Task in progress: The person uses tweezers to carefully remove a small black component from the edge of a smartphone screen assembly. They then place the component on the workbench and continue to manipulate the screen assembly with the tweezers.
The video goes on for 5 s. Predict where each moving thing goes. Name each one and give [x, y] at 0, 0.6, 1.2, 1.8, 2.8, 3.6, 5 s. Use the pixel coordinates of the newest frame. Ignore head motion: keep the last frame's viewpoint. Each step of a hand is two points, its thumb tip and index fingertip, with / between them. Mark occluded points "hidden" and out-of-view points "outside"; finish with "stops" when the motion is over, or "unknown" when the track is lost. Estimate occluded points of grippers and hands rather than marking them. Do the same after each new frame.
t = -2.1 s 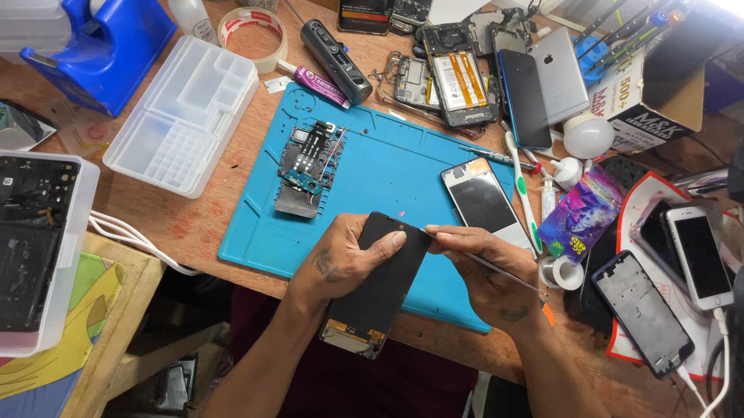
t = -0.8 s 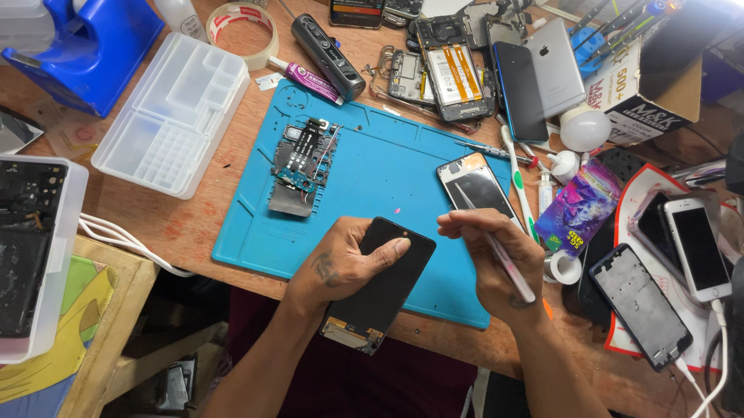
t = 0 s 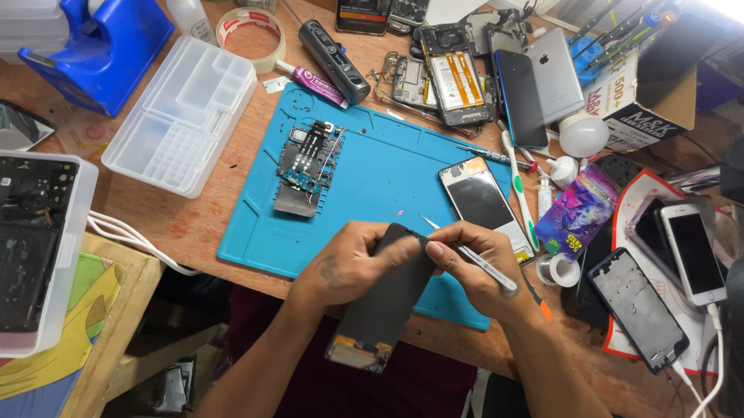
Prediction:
black smartphone screen assembly: [382, 298] [380, 250] [352, 219] [352, 209] [345, 213] [352, 214] [346, 220]
metal tweezers: [471, 254] [492, 249] [470, 259] [489, 245] [445, 121] [399, 30] [457, 106]
left hand: [411, 246]/[416, 257] [418, 286]/[399, 278] [395, 240]/[397, 244] [380, 239]/[395, 218] [373, 231]/[381, 240] [377, 234]/[383, 244] [374, 241]/[380, 248]
right hand: [434, 250]/[427, 245] [464, 230]/[460, 239] [435, 250]/[426, 244] [487, 233]/[443, 219] [428, 109]/[432, 106] [369, 30]/[409, 30] [446, 95]/[451, 91]

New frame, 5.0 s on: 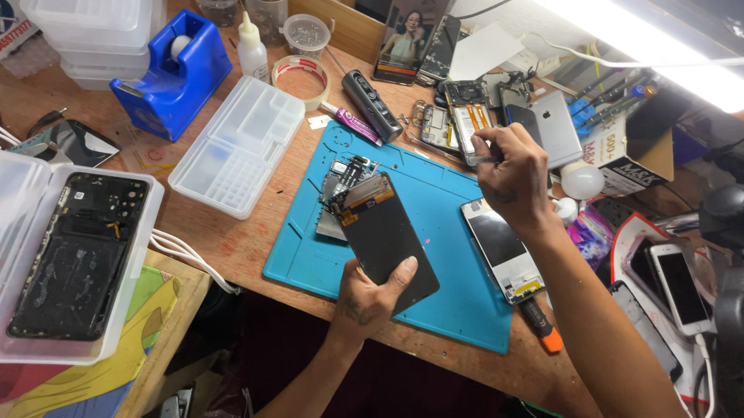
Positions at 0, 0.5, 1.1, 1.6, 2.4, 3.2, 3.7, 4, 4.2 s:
black smartphone screen assembly: [385, 244] [386, 246] [388, 244] [388, 244] [386, 246] [390, 242] [382, 275] [379, 280] [377, 286]
metal tweezers: [486, 149] [436, 109] [418, 77] [418, 76] [438, 111] [509, 336] [485, 339] [483, 341] [476, 343]
left hand: [412, 264]/[415, 272] [415, 264]/[418, 279] [416, 265]/[417, 275] [415, 265]/[415, 277] [415, 267]/[415, 282] [427, 251]/[424, 257] [433, 282]/[432, 278] [433, 289]/[434, 281] [430, 292]/[429, 281]
right hand: [477, 138]/[480, 135] [417, 106]/[442, 106] [392, 79]/[422, 81] [392, 75]/[423, 80] [429, 92]/[439, 98] [492, 316]/[495, 297] [468, 320]/[469, 289] [462, 320]/[464, 292] [457, 321]/[459, 294]

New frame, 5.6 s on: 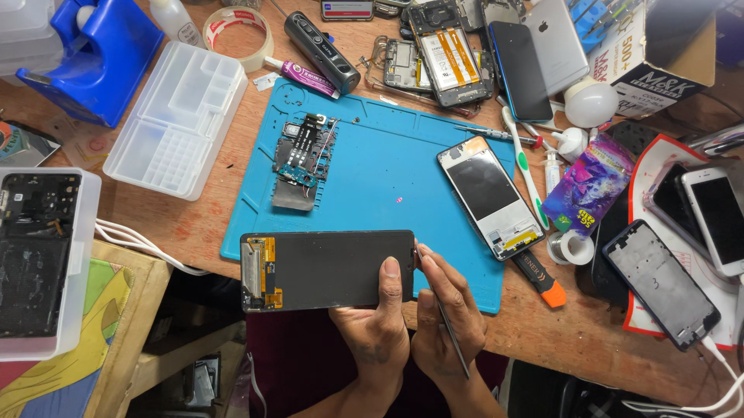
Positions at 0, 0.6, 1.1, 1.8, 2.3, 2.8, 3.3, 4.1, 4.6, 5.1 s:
black smartphone screen assembly: [328, 271] [331, 271] [332, 231] [331, 220] [330, 220] [335, 219] [339, 220] [337, 227] [341, 231] [340, 234]
metal tweezers: [443, 312] [449, 313] [483, 300] [466, 305] [464, 302] [464, 308] [463, 313] [450, 320] [445, 315] [440, 310]
left hand: [391, 265]/[388, 255] [397, 274]/[384, 259] [381, 258]/[375, 222] [376, 254]/[376, 223] [374, 242]/[382, 226] [377, 245]/[383, 229] [379, 248]/[385, 232] [375, 256]/[385, 247] [378, 260]/[385, 251] [378, 262]/[383, 250]
right hand: [424, 289]/[425, 260] [429, 285]/[431, 259] [457, 278]/[449, 250] [437, 281]/[428, 260] [445, 284]/[436, 261] [438, 286]/[427, 267] [433, 289]/[426, 267] [418, 291]/[414, 270] [413, 286]/[408, 267] [408, 280]/[404, 261]

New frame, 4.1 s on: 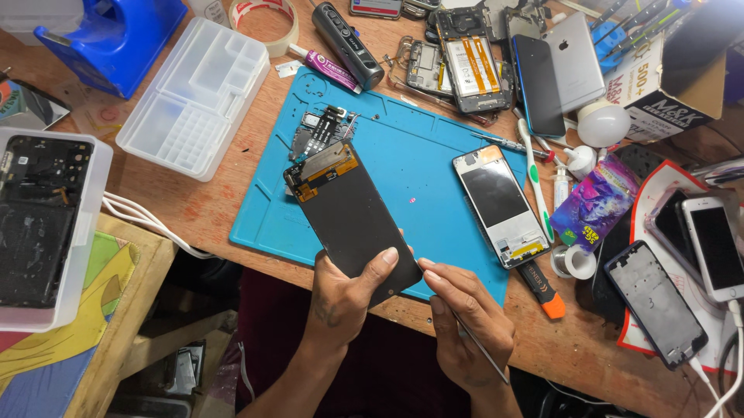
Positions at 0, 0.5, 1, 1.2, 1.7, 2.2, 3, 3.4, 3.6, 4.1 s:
black smartphone screen assembly: [353, 223] [357, 227] [355, 230] [354, 231] [357, 230] [355, 233] [362, 239] [365, 243] [362, 230] [356, 250]
metal tweezers: [462, 324] [457, 319] [452, 314] [450, 310] [454, 315] [451, 308] [454, 312] [451, 305] [456, 303] [461, 318]
left hand: [391, 255]/[400, 247] [393, 259]/[399, 251] [392, 261]/[397, 249] [393, 264]/[400, 255] [393, 256]/[400, 249] [393, 258]/[401, 252] [400, 264]/[407, 259] [388, 257]/[398, 248] [383, 248]/[400, 242] [377, 247]/[384, 243]
right hand: [431, 293]/[429, 272] [426, 288]/[424, 269] [421, 282]/[419, 263] [417, 282]/[418, 261] [424, 285]/[424, 267] [420, 278]/[420, 259] [423, 280]/[423, 261] [422, 277]/[422, 255] [427, 278]/[426, 256] [428, 293]/[424, 274]

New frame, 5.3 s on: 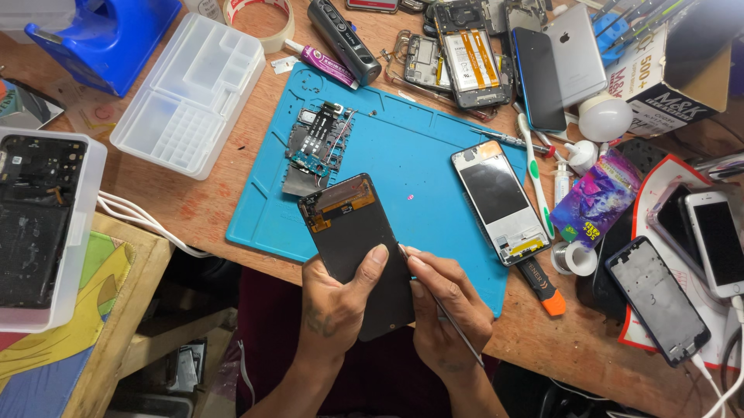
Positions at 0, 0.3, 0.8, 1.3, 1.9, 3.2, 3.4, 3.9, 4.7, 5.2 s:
black smartphone screen assembly: [359, 257] [357, 246] [359, 251] [363, 253] [366, 257] [376, 268] [378, 269] [370, 265] [372, 264] [382, 284]
metal tweezers: [442, 305] [446, 314] [440, 300] [448, 310] [450, 315] [450, 306] [453, 310] [448, 314] [449, 308] [460, 298]
left hand: [383, 249]/[387, 245] [376, 236]/[384, 235] [380, 245]/[382, 236] [383, 244]/[386, 235] [387, 249]/[393, 245] [397, 263]/[406, 265] [400, 264]/[406, 265] [391, 260]/[397, 257] [387, 249]/[392, 249] [395, 271]/[404, 269]
right hand: [413, 280]/[410, 261] [415, 284]/[415, 266] [412, 273]/[410, 257] [421, 284]/[418, 267] [419, 281]/[416, 266] [419, 274]/[421, 259] [422, 277]/[425, 261] [419, 280]/[421, 261] [420, 279]/[420, 260] [432, 273]/[431, 251]

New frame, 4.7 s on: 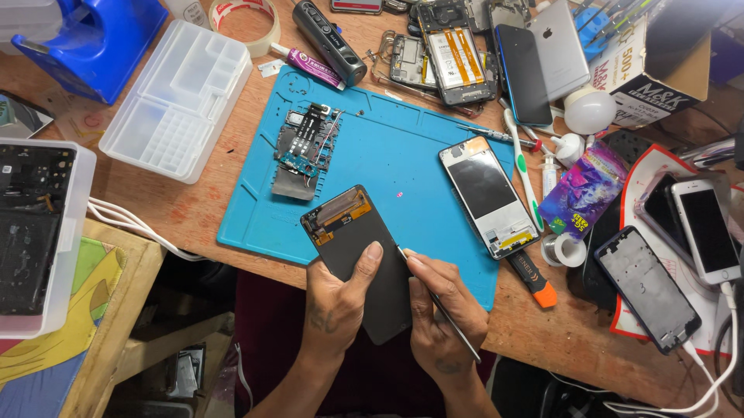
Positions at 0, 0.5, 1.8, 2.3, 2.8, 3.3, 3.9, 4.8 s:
black smartphone screen assembly: [362, 264] [372, 282] [294, 314] [269, 303] [252, 299] [269, 295] [328, 297] [349, 316]
metal tweezers: [438, 304] [449, 294] [414, 225] [389, 272] [382, 252] [372, 337] [459, 297] [431, 332]
left hand: [376, 248]/[381, 247] [385, 270]/[395, 267] [300, 293]/[330, 287] [270, 279]/[297, 273] [251, 276]/[274, 265] [269, 272]/[292, 257] [329, 265]/[344, 250] [348, 282]/[363, 260]
right hand: [409, 276]/[408, 258] [421, 270]/[419, 249] [397, 225]/[396, 207] [365, 271]/[363, 235] [364, 255]/[356, 226] [354, 333]/[334, 312] [457, 297]/[426, 239] [396, 308]/[391, 281]

